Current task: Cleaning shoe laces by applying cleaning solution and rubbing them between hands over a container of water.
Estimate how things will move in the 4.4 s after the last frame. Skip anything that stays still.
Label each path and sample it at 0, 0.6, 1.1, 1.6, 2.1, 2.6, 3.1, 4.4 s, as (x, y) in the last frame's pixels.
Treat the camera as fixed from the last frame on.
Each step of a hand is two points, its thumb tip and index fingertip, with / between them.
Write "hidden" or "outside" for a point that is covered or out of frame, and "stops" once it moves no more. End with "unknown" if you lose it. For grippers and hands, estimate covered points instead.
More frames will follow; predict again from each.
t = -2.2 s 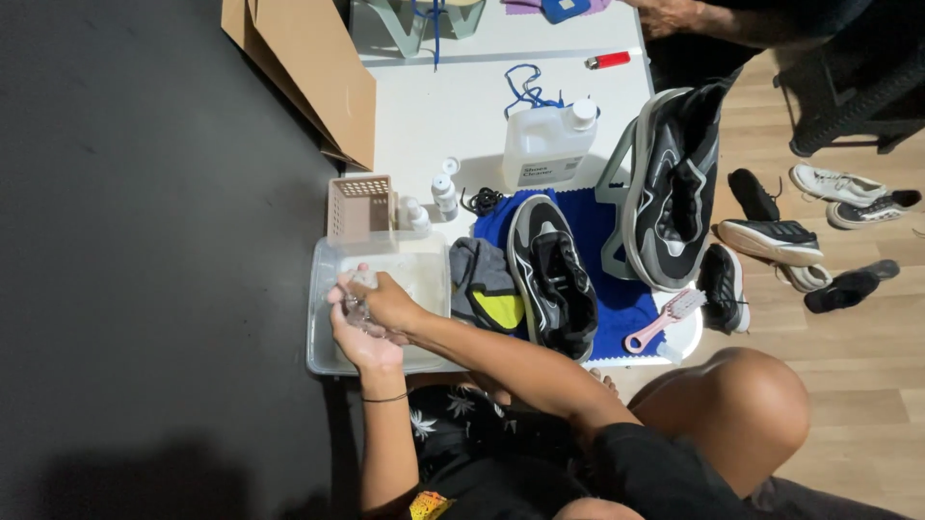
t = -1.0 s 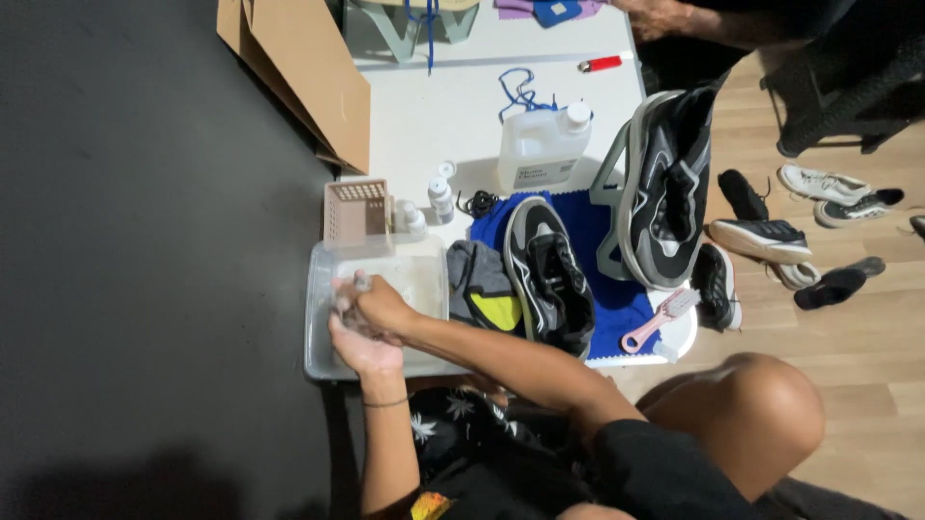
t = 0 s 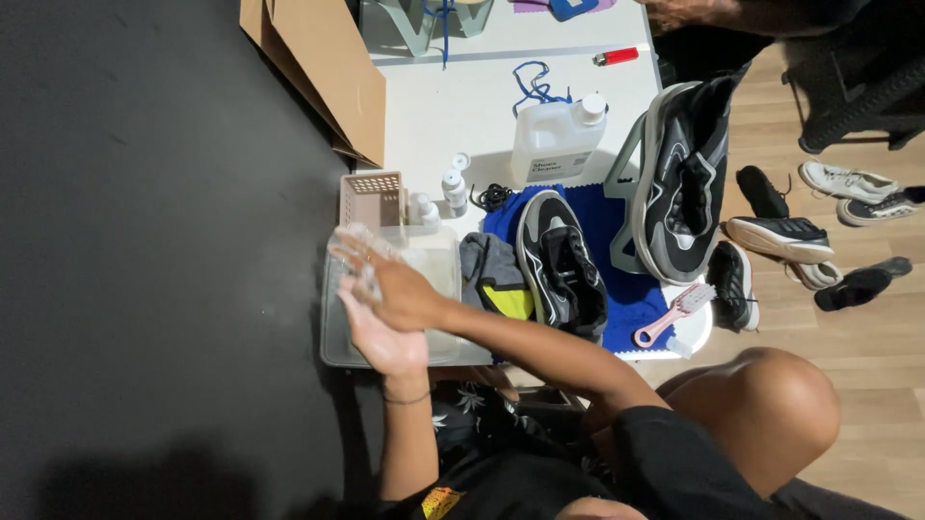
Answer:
soapy black shoelace: (364, 280) (356, 253) (346, 326) (381, 286) (356, 320) (363, 285) (383, 278) (391, 298)
left hand: (339, 298)/(350, 265) (340, 293)/(350, 253) (285, 298)/(290, 257) (324, 288)/(335, 266) (319, 283)/(342, 248) (362, 282)/(372, 266) (373, 275)/(379, 251) (392, 280)/(398, 282)
right hand: (351, 286)/(331, 243) (337, 264)/(322, 231) (359, 341)/(343, 327) (351, 284)/(360, 309) (343, 332)/(331, 294) (368, 303)/(354, 267) (376, 278)/(366, 278) (394, 286)/(392, 301)

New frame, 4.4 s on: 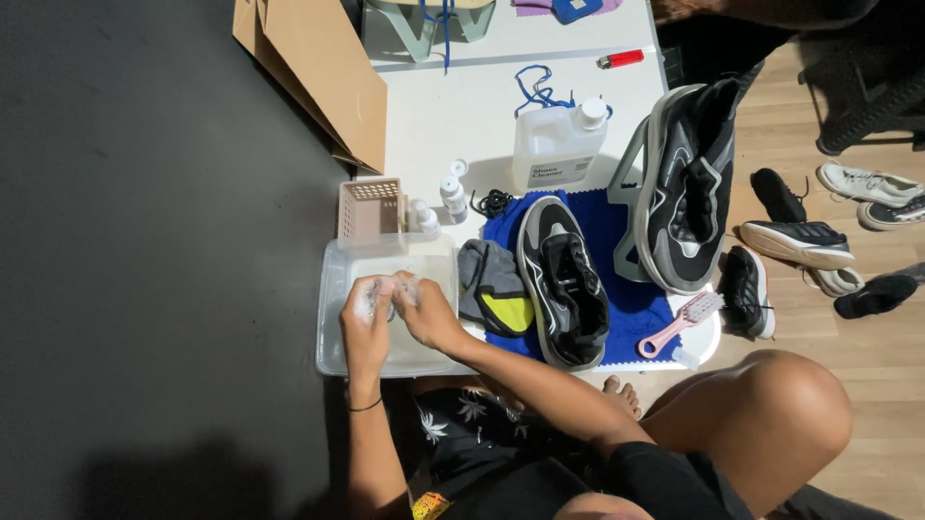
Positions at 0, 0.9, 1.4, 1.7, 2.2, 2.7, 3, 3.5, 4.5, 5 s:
soapy black shoelace: (389, 302) (382, 281) (370, 288) (381, 284) (384, 294) (362, 299) (351, 303) (370, 309) (374, 299) (393, 283)
left hand: (389, 283)/(395, 286) (381, 290)/(392, 285) (364, 282)/(365, 274) (372, 284)/(366, 266) (391, 299)/(394, 292) (363, 298)/(364, 289) (339, 302)/(320, 291) (366, 297)/(367, 295) (354, 298)/(355, 298) (350, 288)/(348, 270)
right hand: (392, 289)/(390, 304) (390, 280)/(386, 273) (388, 285)/(386, 272) (396, 276)/(388, 272) (396, 278)/(393, 264) (372, 324)/(367, 300) (378, 305)/(379, 310) (371, 325)/(361, 299) (387, 294)/(390, 300) (409, 271)/(408, 278)

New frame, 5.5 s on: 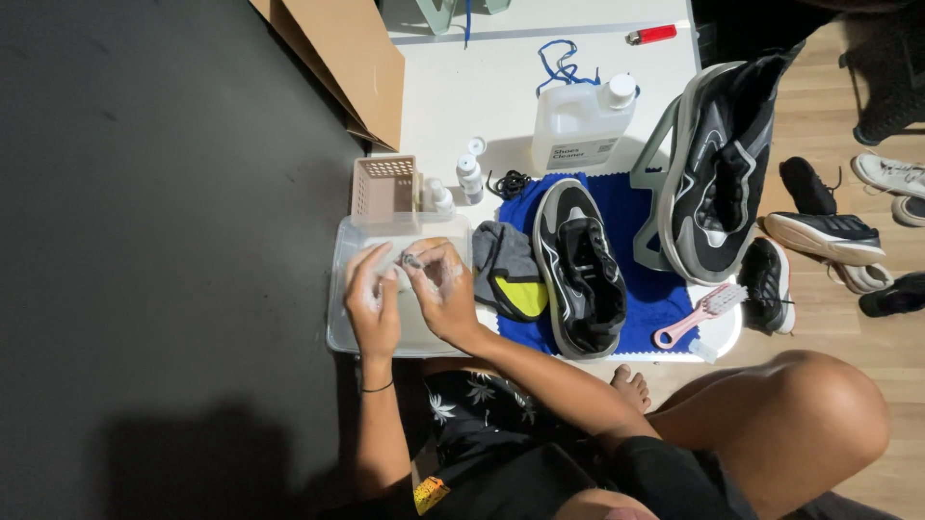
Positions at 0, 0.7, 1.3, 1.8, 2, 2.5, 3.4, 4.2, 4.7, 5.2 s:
soapy black shoelace: (410, 261) (384, 278) (398, 268) (378, 274) (389, 270) (391, 272) (373, 282) (369, 275) (391, 267) (370, 272)
left hand: (388, 267)/(393, 245) (349, 273)/(354, 266) (392, 266)/(396, 259) (352, 269)/(349, 261) (382, 269)/(388, 267) (385, 276)/(391, 269) (361, 268)/(347, 256) (349, 272)/(351, 263) (382, 267)/(388, 246) (344, 274)/(347, 266)
right hand: (406, 264)/(416, 266) (408, 264)/(404, 252) (400, 268)/(392, 272) (403, 266)/(392, 271) (401, 265)/(391, 262) (394, 283)/(381, 260) (387, 284)/(380, 286) (392, 277)/(385, 278) (403, 268)/(396, 269) (397, 272)/(390, 276)

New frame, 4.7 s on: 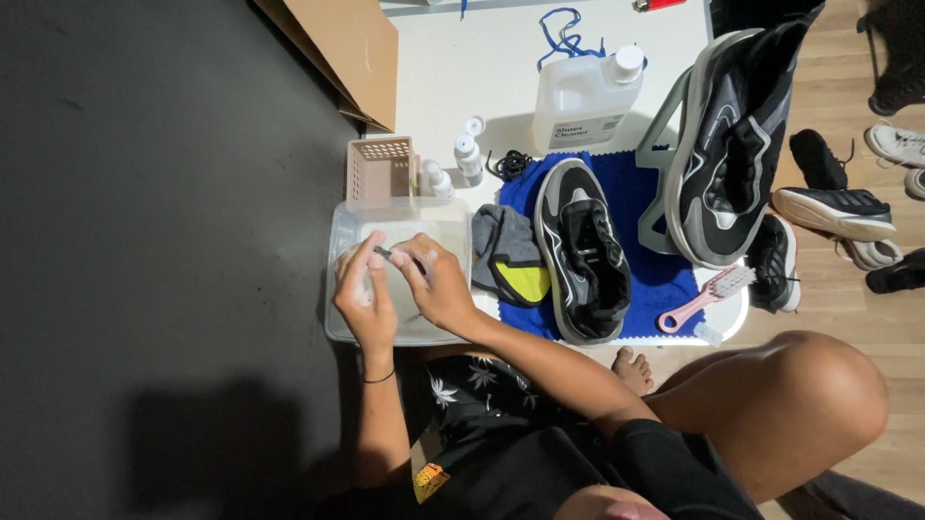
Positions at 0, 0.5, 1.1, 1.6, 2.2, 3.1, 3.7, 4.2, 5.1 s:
soapy black shoelace: (384, 254) (363, 260) (387, 252) (377, 256) (360, 258) (368, 268) (364, 266) (357, 274) (398, 277)
left hand: (376, 255)/(381, 233) (337, 262)/(339, 254) (400, 260)/(408, 261) (389, 257)/(394, 267) (377, 259)/(385, 268) (386, 266)/(393, 267) (371, 262)/(386, 270) (362, 263)/(370, 261) (406, 272)/(411, 251)
right hand: (397, 256)/(391, 257) (391, 260)/(384, 264) (395, 256)/(398, 255) (399, 261)/(391, 255) (390, 266)/(391, 277) (390, 274)/(398, 286) (386, 283)/(388, 291) (390, 277)/(388, 285) (405, 275)/(394, 284)

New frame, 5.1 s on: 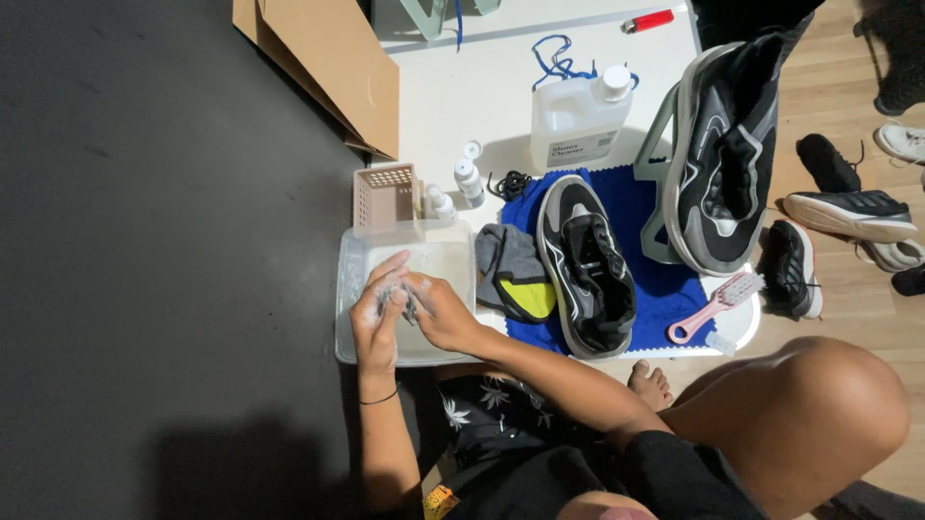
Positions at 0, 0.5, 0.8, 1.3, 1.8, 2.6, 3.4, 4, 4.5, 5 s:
soapy black shoelace: (397, 296) (389, 278) (375, 290) (382, 292) (385, 298) (366, 306) (386, 299) (380, 297) (383, 290) (390, 295)
left hand: (405, 290)/(409, 270) (402, 284)/(387, 252) (355, 281)/(363, 270) (366, 273)/(373, 267) (352, 279)/(396, 286) (336, 278)/(347, 296) (367, 274)/(380, 291) (368, 275)/(378, 278) (376, 280)/(382, 295) (382, 277)/(391, 282)
right hand: (404, 294)/(394, 303) (406, 280)/(390, 248) (390, 294)/(382, 286) (387, 298)/(389, 292) (396, 283)/(392, 276) (389, 307)/(390, 304) (390, 297)/(390, 297) (388, 297)/(382, 294) (388, 296)/(382, 283) (398, 286)/(393, 268)

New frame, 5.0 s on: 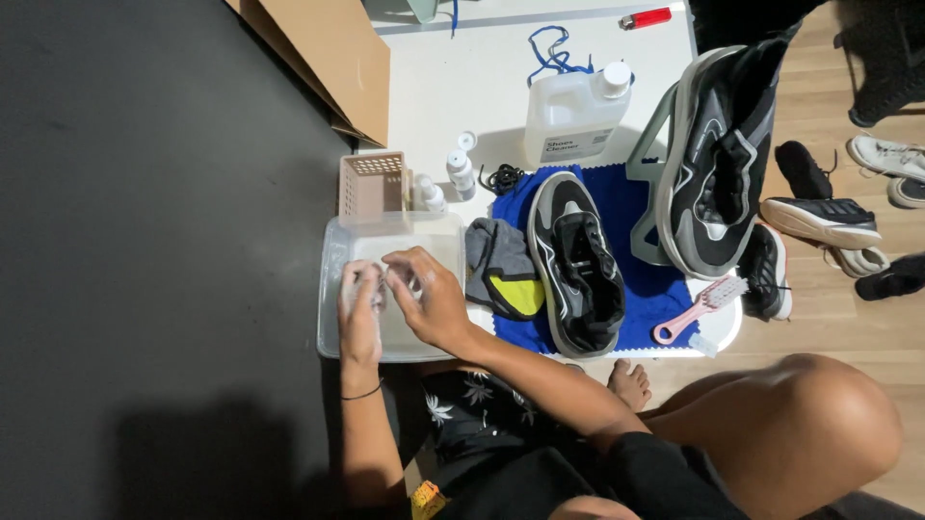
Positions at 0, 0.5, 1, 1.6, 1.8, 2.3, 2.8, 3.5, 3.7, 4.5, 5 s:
soapy black shoelace: (380, 286) (377, 278) (359, 282) (359, 289) (357, 279) (354, 277) (342, 279) (349, 269) (350, 270) (331, 278) (333, 276)
left hand: (371, 267)/(381, 273) (379, 276)/(382, 279) (366, 275)/(366, 274) (368, 280)/(366, 278) (343, 276)/(338, 274) (332, 274)/(327, 276) (324, 274)/(320, 276) (360, 260)/(358, 257) (358, 264)/(354, 261) (340, 273)/(333, 276) (332, 277)/(323, 279)
right hand: (389, 277)/(384, 259) (413, 261)/(400, 247) (384, 280)/(384, 283) (383, 292)/(391, 293) (393, 278)/(398, 256) (402, 272)/(399, 264) (398, 263)/(394, 267) (379, 277)/(369, 255) (393, 270)/(388, 258) (373, 278)/(367, 241) (389, 288)/(373, 245)

